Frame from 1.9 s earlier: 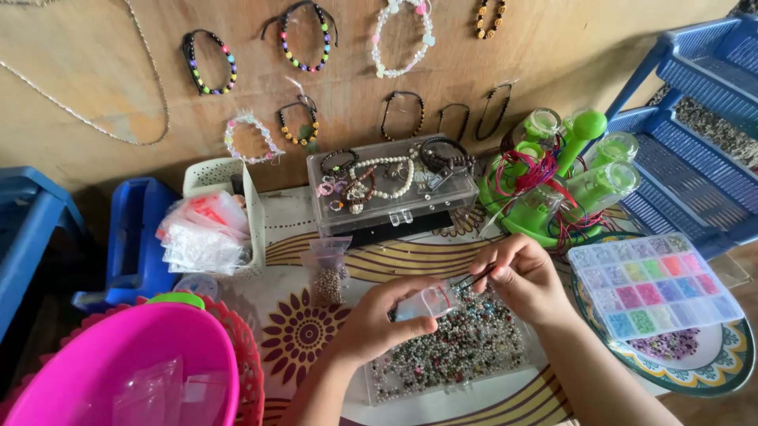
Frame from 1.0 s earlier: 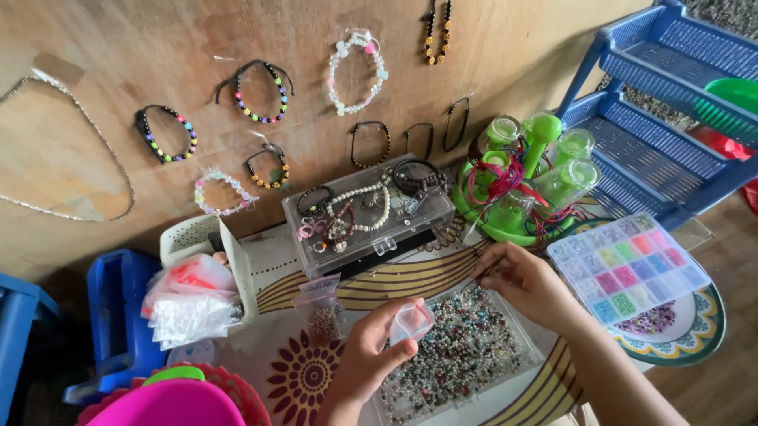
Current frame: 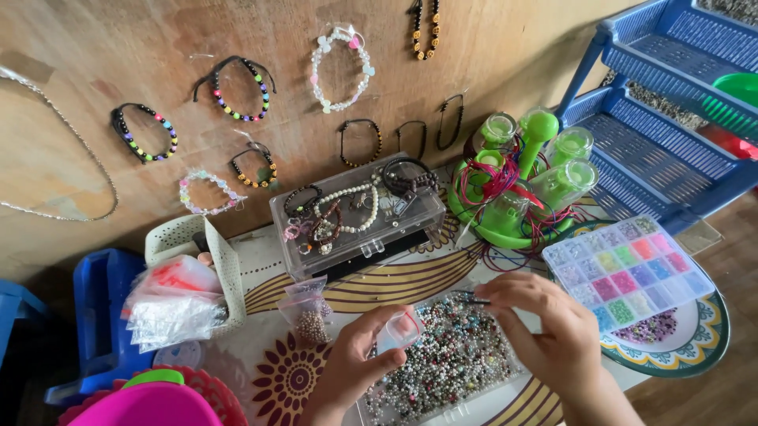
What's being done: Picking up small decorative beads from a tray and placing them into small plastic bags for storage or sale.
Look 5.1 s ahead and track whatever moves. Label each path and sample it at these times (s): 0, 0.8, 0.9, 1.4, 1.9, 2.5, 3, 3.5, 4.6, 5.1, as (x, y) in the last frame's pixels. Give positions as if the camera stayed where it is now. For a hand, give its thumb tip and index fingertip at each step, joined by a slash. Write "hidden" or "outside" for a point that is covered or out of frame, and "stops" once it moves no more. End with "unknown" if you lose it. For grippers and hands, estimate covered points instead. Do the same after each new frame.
small dark metal tweezers: (474, 297) (463, 306) (445, 316) (483, 295) (466, 306) (480, 299) (479, 299) (451, 334) (454, 327) (481, 313)
right hand: (493, 307)/(492, 302) (479, 311)/(476, 312) (468, 321)/(465, 325) (489, 298)/(485, 291) (480, 312)/(478, 317) (483, 300)/(481, 295) (482, 298)/(480, 296) (473, 337)/(475, 349) (477, 334)/(476, 339) (481, 320)/(477, 304)

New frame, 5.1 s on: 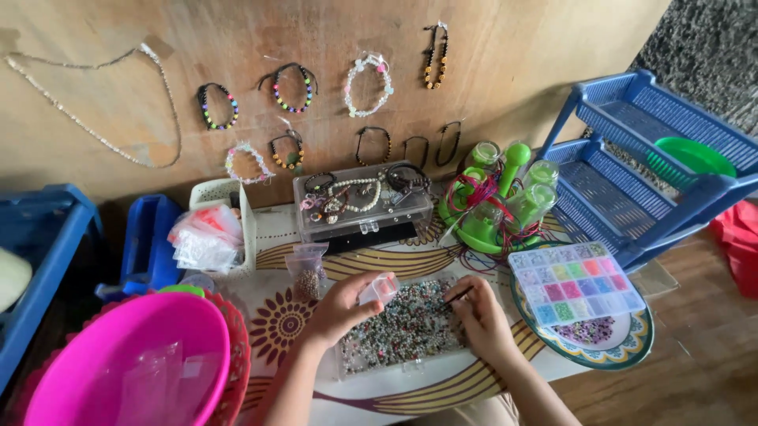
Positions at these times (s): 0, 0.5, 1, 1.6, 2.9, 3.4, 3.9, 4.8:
small clear zip bag with blue beads: (378, 291) (384, 271) (394, 346) (398, 296) (406, 313) stops
small dark metal tweezers: (458, 296) (461, 284) (476, 331) (462, 323) (469, 309) (467, 303) (464, 298) (465, 294)
left hand: (378, 307)/(394, 281) (399, 281)/(396, 254) (403, 370)/(401, 324) (403, 314)/(417, 288) (409, 333)/(424, 297) (409, 333)/(423, 296) (411, 335)/(422, 295) (413, 334)/(425, 300)
right hand: (457, 301)/(455, 288) (459, 290)/(465, 271) (475, 338)/(478, 318) (469, 323)/(461, 324) (467, 317)/(464, 305) (465, 308)/(464, 300) (460, 306)/(460, 292) (455, 306)/(462, 293)

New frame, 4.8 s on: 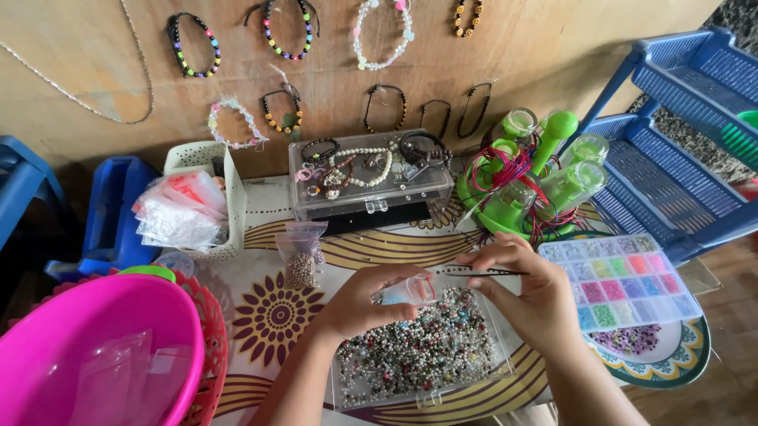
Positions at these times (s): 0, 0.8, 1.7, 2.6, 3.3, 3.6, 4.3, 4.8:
small dark metal tweezers: (480, 271) (485, 288) (478, 302) (481, 298) (477, 293) (482, 303) (479, 288) (483, 299)
right hand: (467, 283)/(477, 270) (474, 298)/(478, 287) (471, 312)/(471, 292) (472, 308)/(474, 287) (466, 307)/(467, 278) (477, 318)/(473, 288) (473, 296)/(477, 282) (473, 311)/(476, 297)

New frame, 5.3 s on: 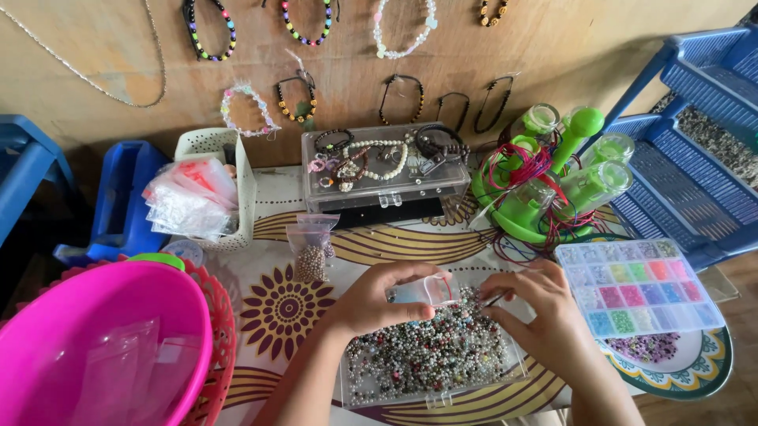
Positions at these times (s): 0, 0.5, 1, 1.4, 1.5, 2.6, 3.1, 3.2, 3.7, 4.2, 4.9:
small dark metal tweezers: (494, 298) (493, 303) (484, 304) (478, 313) (476, 312) (460, 309) (481, 292) (467, 298) (479, 296) (487, 279) (489, 276)
right hand: (482, 309)/(483, 296) (482, 310)/(483, 299) (474, 316)/(475, 296) (468, 323)/(469, 305) (467, 323)/(469, 309) (448, 320)/(459, 305) (471, 304)/(486, 289) (458, 311)/(466, 297) (463, 313)/(473, 298) (487, 286)/(492, 275) (487, 281)/(495, 275)

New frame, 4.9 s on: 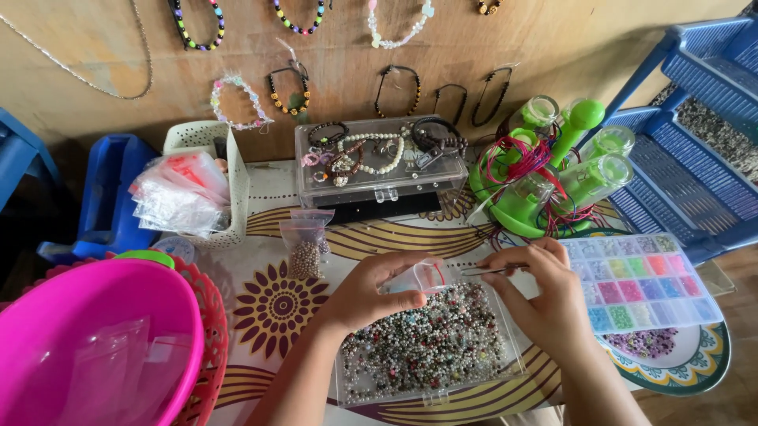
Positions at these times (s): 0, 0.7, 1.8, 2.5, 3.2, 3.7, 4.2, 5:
small clear zip bag with blue beads: (418, 279) (413, 272) (407, 282) (409, 279) (411, 281) (403, 275) (368, 242) (387, 253)
small dark metal tweezers: (486, 271) (467, 285) (468, 284) (468, 285) (477, 281) (491, 250) (451, 295) (438, 315)
left hand: (424, 299)/(440, 262) (418, 284)/(437, 259) (417, 289)/(433, 263) (419, 284)/(433, 255) (420, 289)/(434, 257) (411, 274)/(427, 249) (357, 236)/(383, 215) (381, 259)/(401, 221)
right hand: (484, 277)/(492, 270) (461, 286)/(458, 286) (460, 288)/(458, 282) (460, 289)/(459, 285) (469, 287)/(467, 279) (490, 257)/(493, 246) (451, 298)/(441, 303) (430, 327)/(430, 321)

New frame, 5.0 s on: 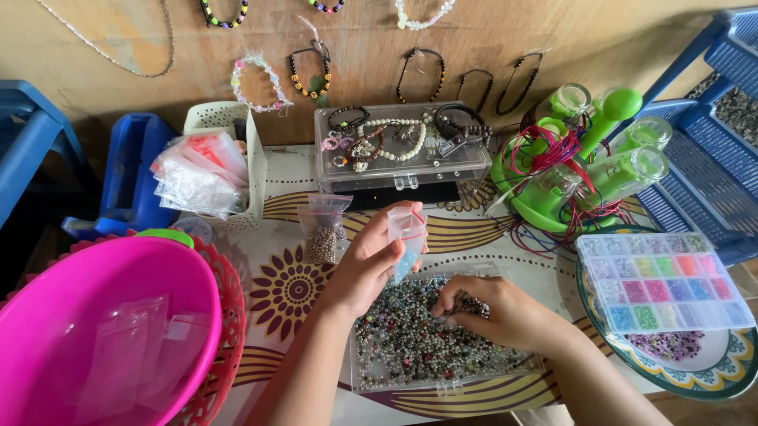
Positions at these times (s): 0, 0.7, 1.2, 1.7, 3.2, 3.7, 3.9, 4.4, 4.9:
small clear zip bag with blue beads: (405, 241) (432, 260) (407, 248) (407, 247) (402, 248) (410, 252) stops
small dark metal tweezers: (454, 306) (509, 248) (441, 297) (438, 308) (436, 304) (442, 302) (443, 300) (478, 295) (472, 246)
left hand: (400, 246)/(420, 209) (431, 279)/(453, 240) (399, 248)/(419, 217) (400, 246)/(420, 215) (387, 251)/(426, 216) (401, 260)/(430, 225) (401, 260)/(429, 226) (405, 260)/(433, 227) (402, 260)/(433, 237)
right hand: (446, 318)/(446, 312) (500, 261)/(521, 242) (440, 309)/(430, 299) (439, 314)/(427, 307) (434, 316)/(427, 305) (436, 318)/(430, 308) (436, 314)/(430, 306) (476, 311)/(488, 296) (466, 267)/(473, 243)

